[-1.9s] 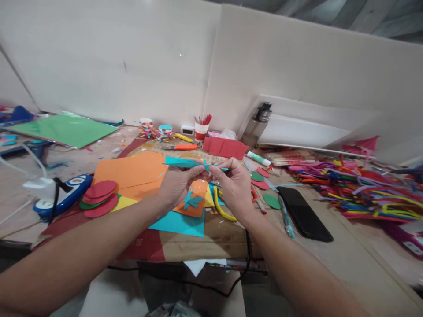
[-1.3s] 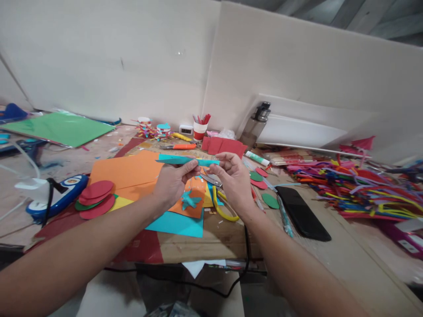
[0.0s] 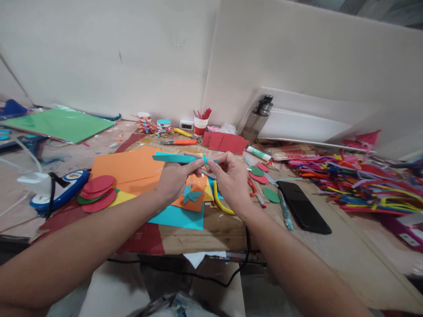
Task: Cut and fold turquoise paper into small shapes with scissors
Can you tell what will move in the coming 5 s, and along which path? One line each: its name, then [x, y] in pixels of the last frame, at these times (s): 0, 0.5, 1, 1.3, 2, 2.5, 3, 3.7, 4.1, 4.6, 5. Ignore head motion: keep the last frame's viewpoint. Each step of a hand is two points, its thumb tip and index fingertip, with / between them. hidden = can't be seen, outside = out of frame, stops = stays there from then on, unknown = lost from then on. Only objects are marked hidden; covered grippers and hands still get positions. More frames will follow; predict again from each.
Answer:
turquoise paper strip: [183, 159] [182, 157] [188, 154] [184, 152] [187, 155] [187, 154] [190, 153] [186, 154] [186, 156] stops
left hand: [205, 160]/[201, 164] [205, 159]/[200, 161] [201, 155]/[199, 156] [199, 151]/[196, 154] [199, 154]/[197, 160] [203, 161]/[200, 163] [205, 163]/[204, 161] [203, 162]/[201, 160] [204, 164]/[202, 159] stops
right hand: [208, 160]/[214, 167] [205, 157]/[217, 161] [212, 158]/[223, 157] [209, 161]/[221, 160] [199, 168]/[205, 164] [204, 166]/[204, 171] [203, 168]/[202, 175] [206, 165]/[212, 169] [209, 166]/[213, 171] [209, 168]/[213, 168] [208, 168]/[212, 160]

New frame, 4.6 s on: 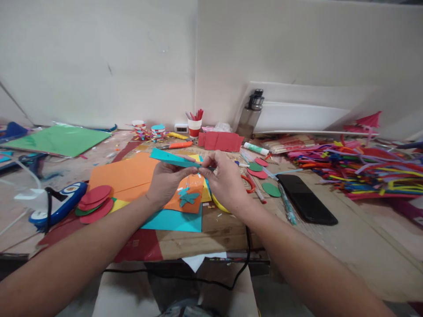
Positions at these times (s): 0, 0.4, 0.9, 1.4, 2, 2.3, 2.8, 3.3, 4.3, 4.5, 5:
right hand: [202, 168]/[205, 168] [200, 168]/[204, 160] [196, 165]/[202, 168] [197, 167]/[199, 156] [196, 169]/[199, 172] [198, 169]/[202, 173] [195, 169]/[203, 173] [195, 169]/[203, 174] [196, 167]/[204, 172] [196, 167]/[205, 170] [196, 167]/[206, 164]

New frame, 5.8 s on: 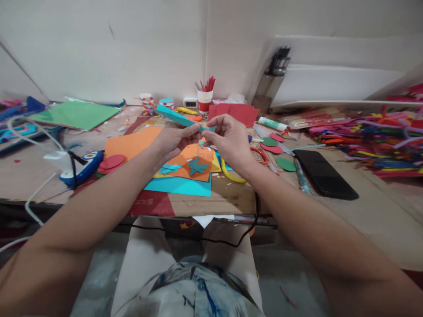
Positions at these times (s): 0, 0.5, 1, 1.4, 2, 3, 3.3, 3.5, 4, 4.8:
turquoise paper strip: [182, 120] [136, 93] [140, 95] [130, 90] [144, 100] [180, 111] [180, 112] [176, 112] [184, 116] [185, 120]
left hand: [203, 124]/[197, 126] [157, 90]/[154, 97] [162, 93]/[158, 100] [154, 88]/[150, 95] [168, 99]/[161, 103] [180, 108]/[182, 111] [180, 105]/[177, 111] [180, 104]/[176, 110] [192, 116]/[190, 121] [190, 114]/[185, 120]
right hand: [200, 131]/[208, 127] [179, 189]/[180, 184] [183, 191]/[183, 187] [200, 190]/[187, 181] [196, 174]/[191, 168] [203, 121]/[207, 131] [205, 124]/[206, 130] [202, 126]/[204, 132] [199, 130]/[200, 135] [197, 133]/[197, 139]

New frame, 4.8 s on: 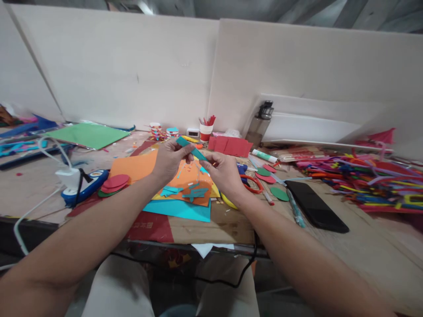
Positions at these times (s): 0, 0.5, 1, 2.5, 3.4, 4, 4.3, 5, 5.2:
turquoise paper strip: [192, 149] [196, 148] [195, 152] [214, 151] [210, 164] [208, 167] [209, 167] [207, 164] [208, 162]
left hand: [197, 145]/[191, 149] [202, 153]/[195, 156] [200, 146]/[194, 150] [213, 168]/[205, 169] [213, 168]/[205, 175] [212, 166]/[212, 173] [217, 167]/[213, 173] [215, 166]/[209, 175] [215, 164]/[208, 177]
right hand: [200, 161]/[200, 165] [201, 160]/[202, 167] [199, 163]/[206, 172] [206, 151]/[215, 161] [209, 147]/[211, 160] [213, 147]/[214, 158] [212, 147]/[216, 160] [211, 151]/[218, 157] [211, 151]/[217, 159]

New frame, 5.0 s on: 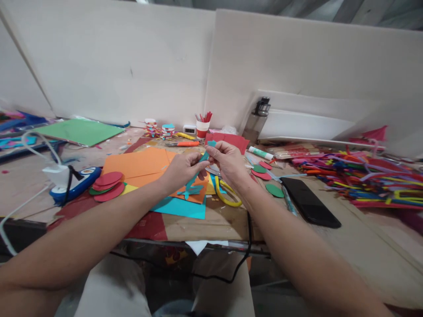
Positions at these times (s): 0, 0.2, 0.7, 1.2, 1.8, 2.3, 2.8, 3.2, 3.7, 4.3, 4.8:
turquoise paper strip: [202, 160] [203, 158] [205, 156] [207, 156] [206, 153] [206, 157] [209, 158] [210, 158] [206, 150] [210, 153] [212, 151]
right hand: [206, 146]/[213, 153] [205, 146]/[212, 155] [205, 146]/[212, 156] [211, 141]/[218, 153] [210, 145]/[208, 153] [213, 142]/[211, 152] [216, 141]/[216, 153] [217, 140]/[218, 152] [204, 151]/[209, 157] [213, 148]/[217, 155] [214, 146]/[218, 153]

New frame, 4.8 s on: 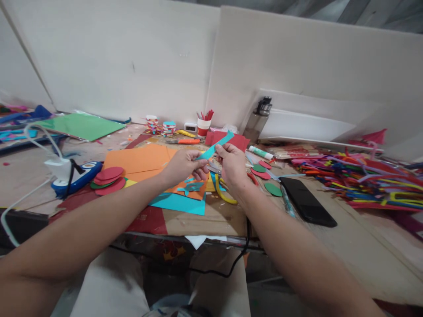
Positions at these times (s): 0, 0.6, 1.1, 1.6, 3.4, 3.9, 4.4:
turquoise paper strip: [213, 149] [214, 146] [217, 145] [213, 148] [176, 131] [176, 130] [180, 147]
scissors with yellow and red handles: [219, 183] [219, 183] [219, 183] [219, 183] [219, 183] [226, 167] [221, 127]
left hand: [209, 160]/[206, 165] [207, 158]/[201, 165] [210, 158]/[205, 163] [204, 159]/[199, 164] [190, 138]/[185, 140] [190, 138]/[185, 141] [185, 136]/[186, 135]
right hand: [215, 144]/[219, 151] [216, 141]/[220, 149] [206, 150]/[211, 154] [215, 143]/[218, 152] [234, 186]/[223, 178] [232, 188]/[228, 169] [206, 144]/[211, 143]

